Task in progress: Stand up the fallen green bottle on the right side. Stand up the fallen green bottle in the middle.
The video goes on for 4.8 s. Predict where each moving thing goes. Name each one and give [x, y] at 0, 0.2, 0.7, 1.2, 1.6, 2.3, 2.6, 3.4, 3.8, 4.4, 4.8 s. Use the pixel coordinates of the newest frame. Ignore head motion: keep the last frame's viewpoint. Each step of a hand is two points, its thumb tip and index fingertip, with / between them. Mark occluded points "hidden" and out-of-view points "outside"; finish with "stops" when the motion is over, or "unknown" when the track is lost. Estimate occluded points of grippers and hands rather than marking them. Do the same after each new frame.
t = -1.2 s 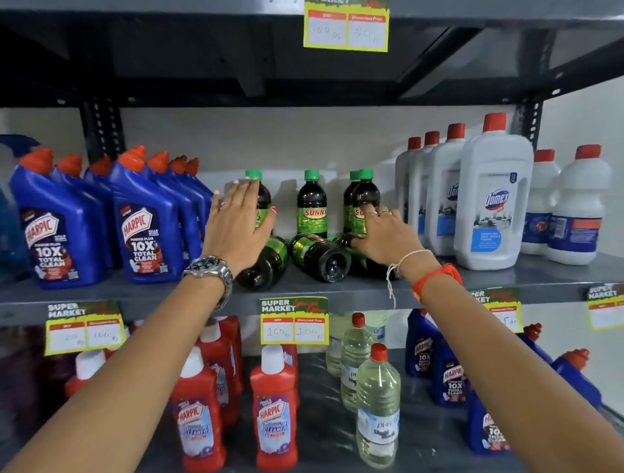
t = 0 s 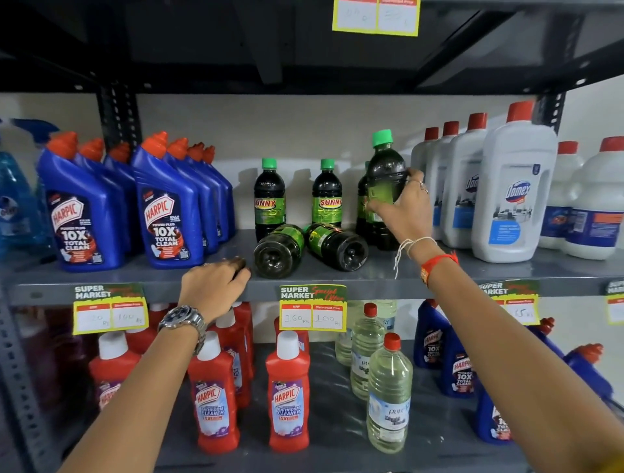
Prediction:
dark green Sunny bottle: [386, 194] [390, 203] [393, 214] stops
dark green Sunny bottle: [336, 246] [336, 246] [336, 246] [336, 246] [336, 246] [336, 246] [330, 246] [320, 214] [321, 214] [327, 213] [329, 212]
left hand: [243, 266]/[241, 272] [240, 270]/[246, 260] [241, 271]/[243, 265] [246, 266]/[238, 282] [244, 266]/[238, 280] [245, 264]/[243, 263] [245, 265]/[241, 272] [245, 264]/[246, 263] [244, 265]/[241, 273] stops
right hand: [368, 203]/[402, 176] [368, 213]/[403, 184] [368, 231]/[415, 203] [368, 230]/[417, 207] [373, 232]/[405, 213] [332, 205]/[356, 167] [314, 246]/[328, 229] [298, 220]/[334, 192] [303, 226]/[353, 197] [315, 232]/[343, 211] [317, 232]/[346, 210]

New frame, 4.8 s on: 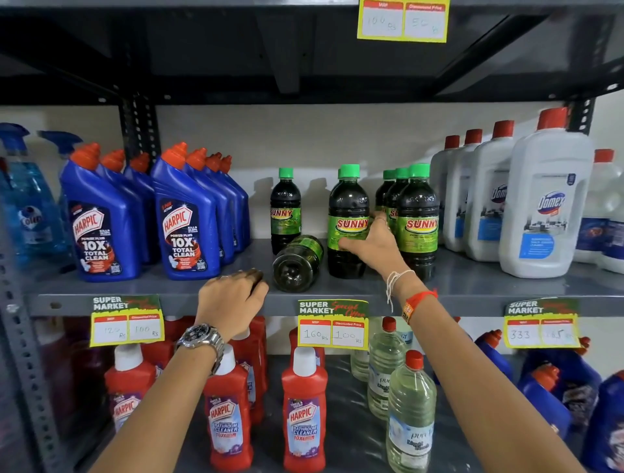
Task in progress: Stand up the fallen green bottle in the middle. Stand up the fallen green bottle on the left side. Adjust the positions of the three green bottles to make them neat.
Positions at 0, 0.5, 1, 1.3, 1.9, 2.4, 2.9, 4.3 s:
dark green Sunny bottle: [298, 262] [293, 264] [296, 263] [296, 219] [282, 226] stops
left hand: [262, 277]/[260, 281] [263, 288]/[253, 275] [260, 287]/[252, 279] [261, 286]/[252, 278] [262, 287]/[253, 276] [261, 286]/[253, 275] [261, 285]/[253, 273] [297, 264]/[278, 243]
right hand: [336, 243]/[365, 221] [271, 239]/[293, 229] [275, 246]/[287, 235] [273, 209]/[292, 169] [264, 233]/[292, 177] [272, 243]/[296, 216] [265, 244]/[298, 215] [334, 261]/[371, 235]

